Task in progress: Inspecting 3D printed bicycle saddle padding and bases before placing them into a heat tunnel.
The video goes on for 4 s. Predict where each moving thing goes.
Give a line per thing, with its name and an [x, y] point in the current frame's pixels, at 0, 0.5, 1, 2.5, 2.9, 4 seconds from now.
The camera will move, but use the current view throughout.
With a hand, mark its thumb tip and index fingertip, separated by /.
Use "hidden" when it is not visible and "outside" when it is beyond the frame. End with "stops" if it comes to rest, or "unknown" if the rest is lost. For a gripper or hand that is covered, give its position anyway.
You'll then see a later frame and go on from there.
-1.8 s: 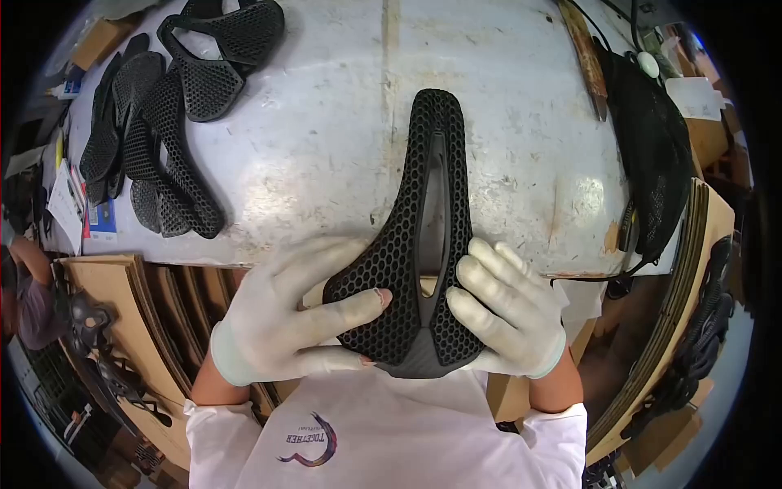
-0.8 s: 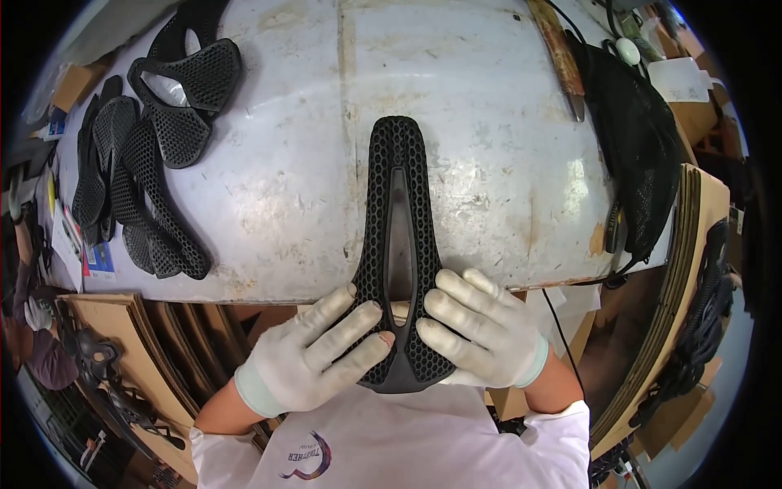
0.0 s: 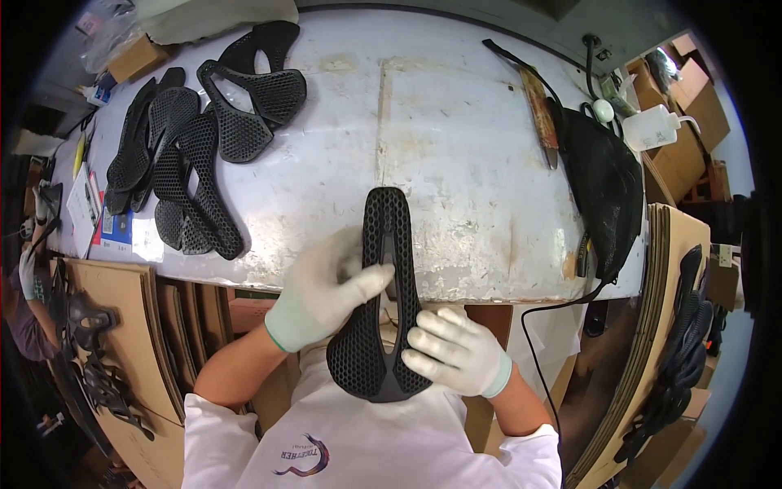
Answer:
black saddle with honeycomb padding: [384, 308] [398, 369] [392, 370] [335, 347] [329, 366] [371, 369]
left hand: [384, 279]/[370, 234] [397, 376]/[397, 310] [390, 371]/[395, 326] [377, 390]/[388, 365] [189, 404]/[193, 327] [290, 378]/[318, 361]
right hand: [426, 362]/[407, 354] [404, 365]/[394, 323] [395, 395]/[388, 330] [378, 411]/[414, 387] [417, 412]/[448, 386] [447, 415]/[465, 370]

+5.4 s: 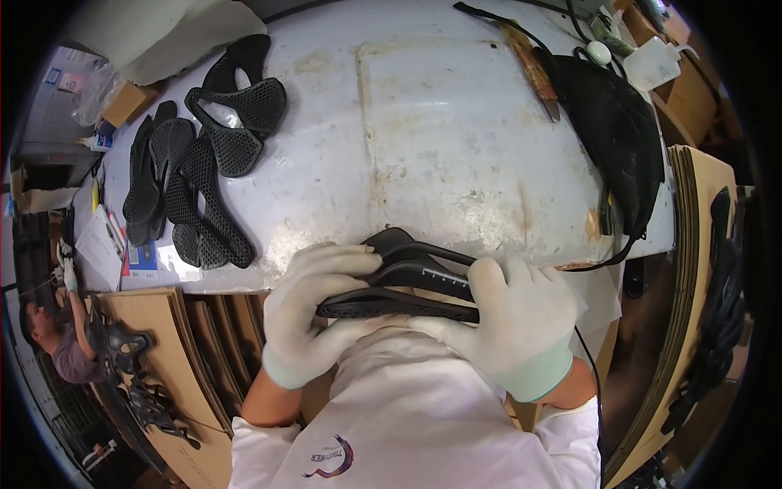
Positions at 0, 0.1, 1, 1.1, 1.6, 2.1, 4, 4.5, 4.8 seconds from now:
black saddle with honeycomb padding: [401, 281] [399, 283] [393, 298] [393, 294] [392, 293] [392, 290] [395, 253] [373, 249] [358, 269]
left hand: [384, 312]/[359, 279] [376, 321]/[358, 287] [365, 355]/[365, 328] [374, 354]/[366, 326] [366, 344]/[354, 327] [362, 333]/[351, 309] [389, 360]/[349, 231] [397, 359]/[372, 253] [381, 351]/[357, 266]
right hand: [422, 321]/[484, 290] [421, 324]/[485, 294] [424, 335]/[493, 306] [424, 336]/[493, 307] [415, 340]/[479, 302] [416, 331]/[473, 299] [456, 279]/[425, 241] [413, 295]/[383, 270] [418, 307]/[415, 239]

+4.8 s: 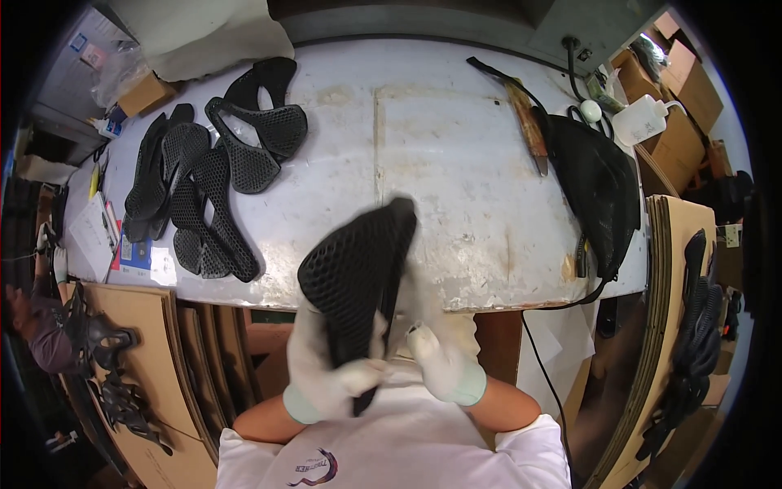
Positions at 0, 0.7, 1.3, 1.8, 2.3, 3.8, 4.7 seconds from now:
black saddle with honeycomb padding: [360, 293] [393, 366] [394, 349] [414, 321] [414, 324] [412, 320] [351, 332]
left hand: [377, 368]/[360, 291] [368, 401]/[387, 375] [385, 390]/[376, 356] [417, 379]/[418, 334] [427, 380]/[419, 344] [408, 371]/[403, 336] [360, 361]/[265, 265]
right hand: [414, 329]/[409, 272] [424, 385]/[432, 364] [418, 377]/[419, 348] [418, 356]/[446, 317] [436, 355]/[446, 334] [414, 363]/[429, 318] [403, 386]/[420, 365]

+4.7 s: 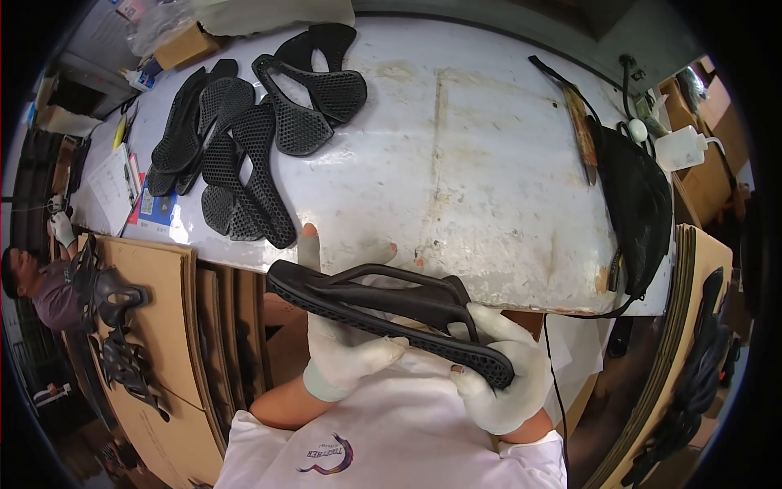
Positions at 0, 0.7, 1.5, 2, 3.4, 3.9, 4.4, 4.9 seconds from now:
black saddle with honeycomb padding: [393, 315] [386, 323] [379, 293] [377, 275] [414, 280] [418, 282] [405, 253] [439, 349]
left hand: [402, 347]/[306, 233] [392, 342]/[295, 237] [369, 259]/[341, 210] [386, 276]/[368, 222] [436, 273]/[406, 229] [439, 271]/[409, 225] [315, 232]/[316, 207] [422, 346]/[413, 310]
right hand: [437, 378]/[456, 357] [427, 387]/[445, 368] [419, 349]/[433, 319] [389, 373]/[404, 338] [443, 324]/[441, 304] [453, 311]/[458, 309] [458, 350]/[462, 274] [473, 322]/[466, 314]

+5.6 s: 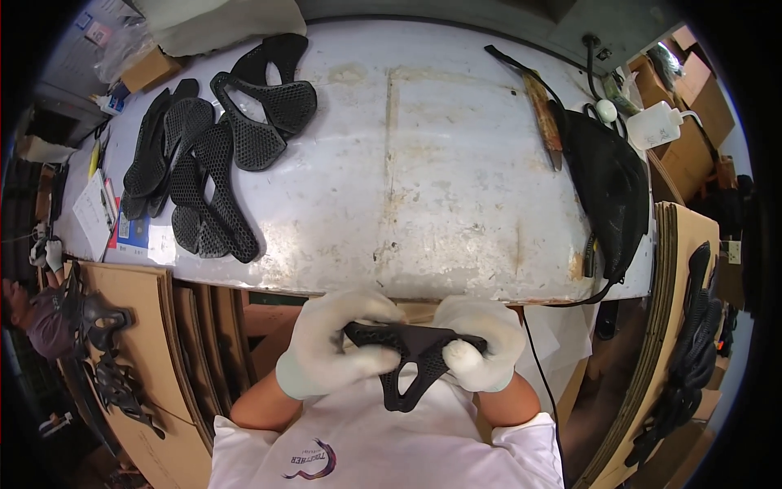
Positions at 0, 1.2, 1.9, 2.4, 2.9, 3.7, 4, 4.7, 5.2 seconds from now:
black saddle with honeycomb padding: [412, 355] [404, 352] [399, 349] [386, 350] [388, 348] [388, 339] [406, 340] [405, 271] [686, 162]
left hand: [393, 356]/[389, 327] [391, 352]/[381, 286] [395, 343]/[388, 282] [410, 363]/[401, 291] [402, 356]/[399, 292] [394, 322]/[386, 307] [355, 342]/[373, 327] [313, 280]/[283, 245] [282, 191]/[248, 146]
right hand: [438, 343]/[441, 337] [445, 307]/[441, 304] [431, 329]/[434, 296] [426, 336]/[426, 302] [430, 340]/[432, 297] [438, 313]/[420, 314] [466, 306]/[416, 307] [447, 248]/[448, 254] [635, 251]/[604, 243]

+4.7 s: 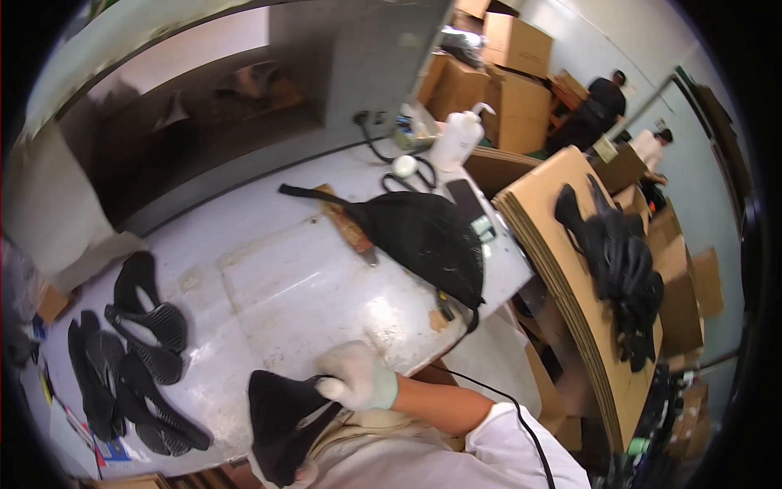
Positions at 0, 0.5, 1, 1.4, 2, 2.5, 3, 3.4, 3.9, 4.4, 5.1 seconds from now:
black saddle with honeycomb padding: [291, 418] [451, 194] [608, 235] [598, 235] [598, 235] [598, 235] hidden hidden hidden hidden hidden
black honeycomb saddle padding: [153, 403] [153, 406] [154, 409] [154, 411] [314, 312] [339, 328] [355, 197] [252, 87] [234, 101] stops
black honeycomb saddle padding: [250, 83] [250, 83] [250, 83] [250, 83] [250, 83] [231, 95] [257, 304] [268, 331] stops
smooth black saddle base: [172, 112] [172, 112] [172, 112] [172, 112] [172, 112] [172, 112] [172, 112] [172, 112] [166, 140] [230, 242] [292, 256]
left hand: [254, 442]/[218, 432] [194, 401]/[156, 379] [172, 419]/[143, 401] [187, 442]/[149, 429] [202, 291]/[193, 263] [255, 113]/[232, 104] [292, 378]/[263, 353] [271, 425]/[238, 412] [278, 421]/[249, 411] outside/[183, 482] [176, 463]/[185, 441]
right hand: [311, 386]/[326, 379] [460, 284]/[433, 294] [612, 268]/[606, 261] [375, 358]/[359, 338] [360, 359]/[359, 325] [402, 331]/[393, 315] [434, 203]/[420, 194] [289, 93]/[284, 93] [176, 118]/[171, 120] [263, 280]/[274, 237] [352, 277]/[331, 255]

